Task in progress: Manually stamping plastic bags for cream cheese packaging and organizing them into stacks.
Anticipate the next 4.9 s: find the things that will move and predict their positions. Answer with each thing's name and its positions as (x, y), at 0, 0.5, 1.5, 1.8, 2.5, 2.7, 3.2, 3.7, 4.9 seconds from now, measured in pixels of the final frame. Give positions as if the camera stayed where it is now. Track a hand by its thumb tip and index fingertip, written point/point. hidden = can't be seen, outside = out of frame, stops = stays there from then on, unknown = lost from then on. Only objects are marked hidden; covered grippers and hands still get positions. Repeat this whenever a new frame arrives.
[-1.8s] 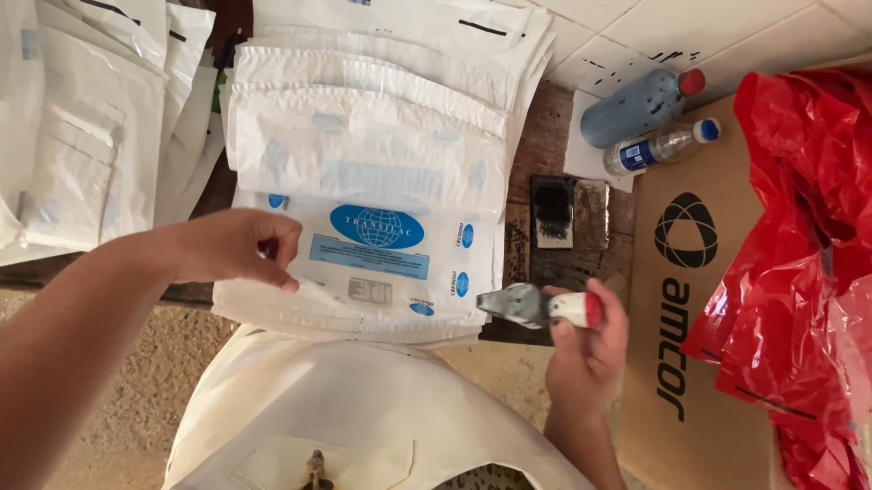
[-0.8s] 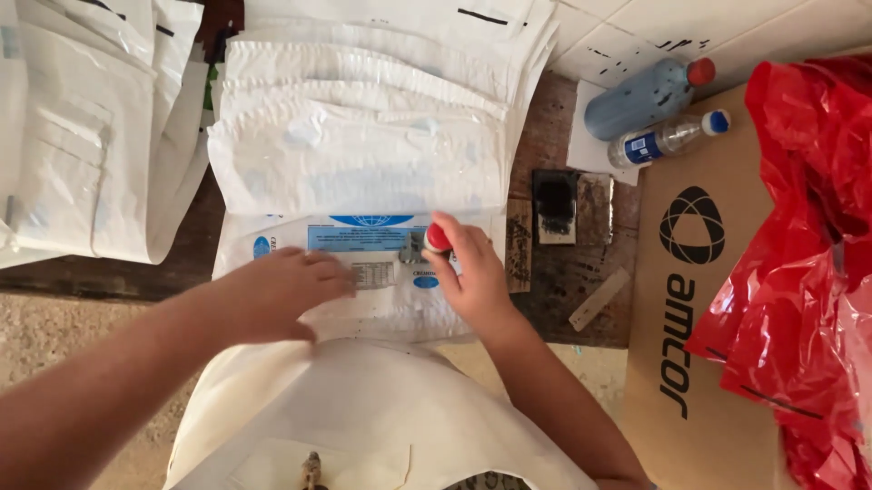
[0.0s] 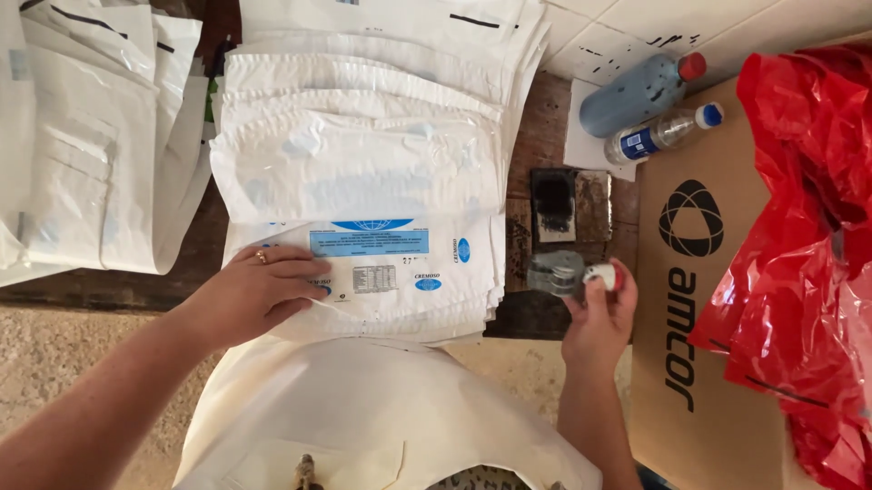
white and blue cream cheese bag: (365, 259) (363, 255) (374, 184) (378, 182) (367, 196) (363, 201) (356, 203) (348, 196) hidden
left hand: (309, 305)/(321, 298) (305, 309)/(317, 292) (298, 135)/(294, 131) (329, 170)/(308, 85) (320, 252)/(325, 239) (313, 273)/(322, 265) (306, 268)/(315, 259) (290, 264)/(314, 249) (347, 93)/(343, 60)
right hand: (597, 280)/(615, 265) (601, 297)/(616, 289) (541, 264)/(570, 231) (430, 230)/(442, 173) (534, 189)/(534, 175) (425, 212)/(427, 208) (370, 279)/(377, 237) (364, 225)/(363, 220) unknown

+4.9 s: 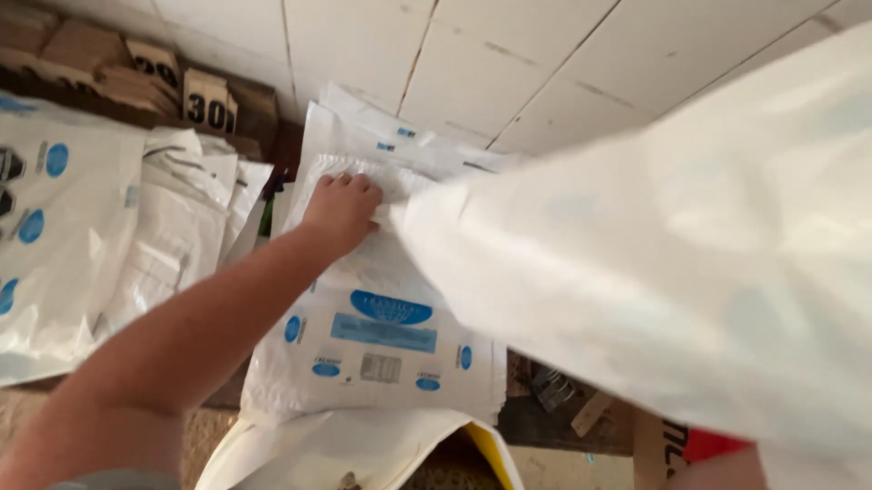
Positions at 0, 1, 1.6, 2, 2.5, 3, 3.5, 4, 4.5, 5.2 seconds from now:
white and blue cream cheese bag: hidden (582, 322) (449, 378) (436, 318) outside (132, 315) (206, 259) (243, 240) (232, 239) (323, 253)
bunch of white printed plastic bags: (375, 225) (375, 225) (375, 225) (375, 225) (375, 225) (397, 221) (402, 348) (381, 337) (417, 300) (430, 304)
left hand: (376, 226)/(375, 201) (379, 275)/(395, 283) (440, 432)/(429, 419) (202, 325)/(216, 284) (120, 438)/(123, 420) (311, 322)/(296, 292) (316, 332)/(306, 301) (258, 300)/(266, 288) (240, 293)/(236, 269) (295, 255)/(311, 279)

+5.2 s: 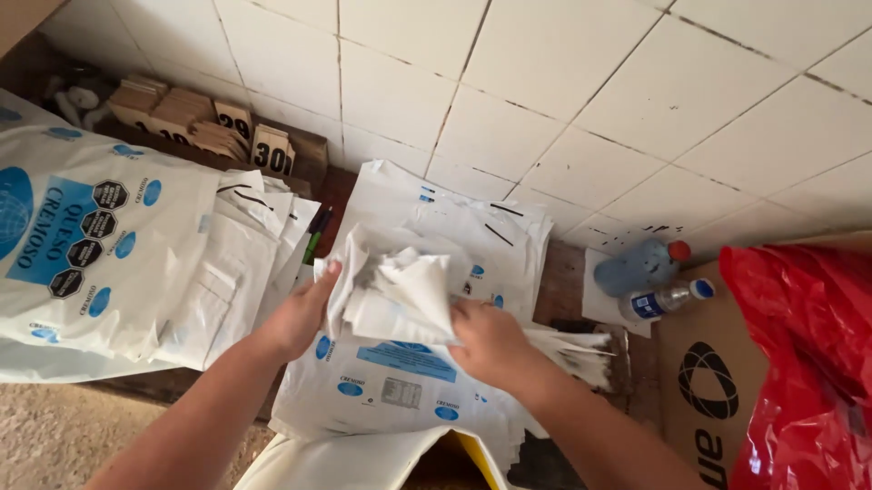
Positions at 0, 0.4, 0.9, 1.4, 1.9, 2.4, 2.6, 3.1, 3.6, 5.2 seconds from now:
white and blue cream cheese bag: (357, 265) (367, 264) (441, 273) (476, 286) (427, 306) (420, 300) (427, 328) (419, 318) (413, 323) hidden
bunch of white printed plastic bags: (450, 310) (448, 315) (474, 384) (478, 325) (438, 326) (419, 336) (425, 352) (402, 353) (394, 411) hidden
left hand: (333, 263)/(345, 291) (363, 310)/(334, 339) (427, 382)/(426, 372) (445, 426)/(429, 428) (343, 409)/(345, 407) (359, 411)/(370, 407) (328, 457)/(330, 454) (381, 380)/(361, 343) (387, 365)/(405, 345) unknown
right hand: (447, 341)/(449, 318) (435, 348)/(433, 332) (471, 305)/(459, 291) (509, 330)/(518, 303) (456, 414)/(473, 374) (483, 397)/(474, 391) (492, 460)/(489, 468) (462, 361)/(480, 342) (439, 345)/(435, 327) outside

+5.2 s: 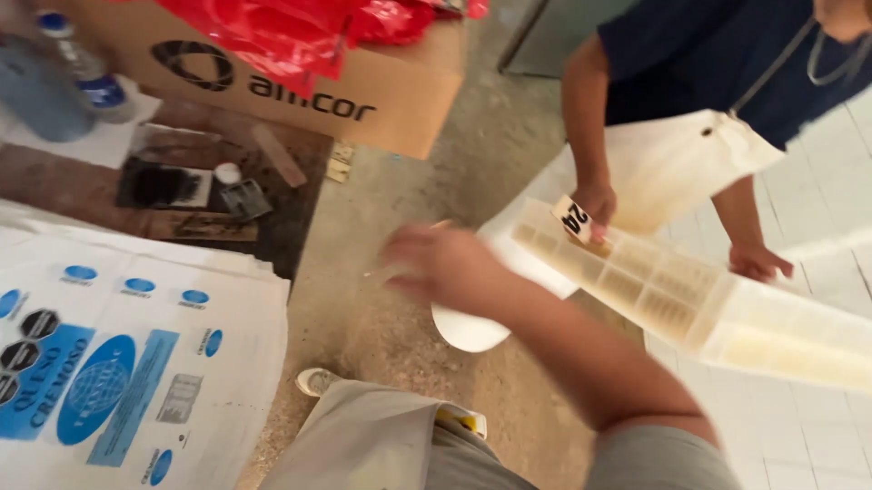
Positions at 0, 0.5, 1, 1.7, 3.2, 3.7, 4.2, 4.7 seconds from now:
number tag marked 24: (574, 218) (568, 235) (117, 323) hidden hidden hidden hidden hidden
right hand: (390, 283)/(385, 261) (570, 254)/(572, 242) (203, 294)/(173, 260) outside (184, 473)/(170, 464) unknown

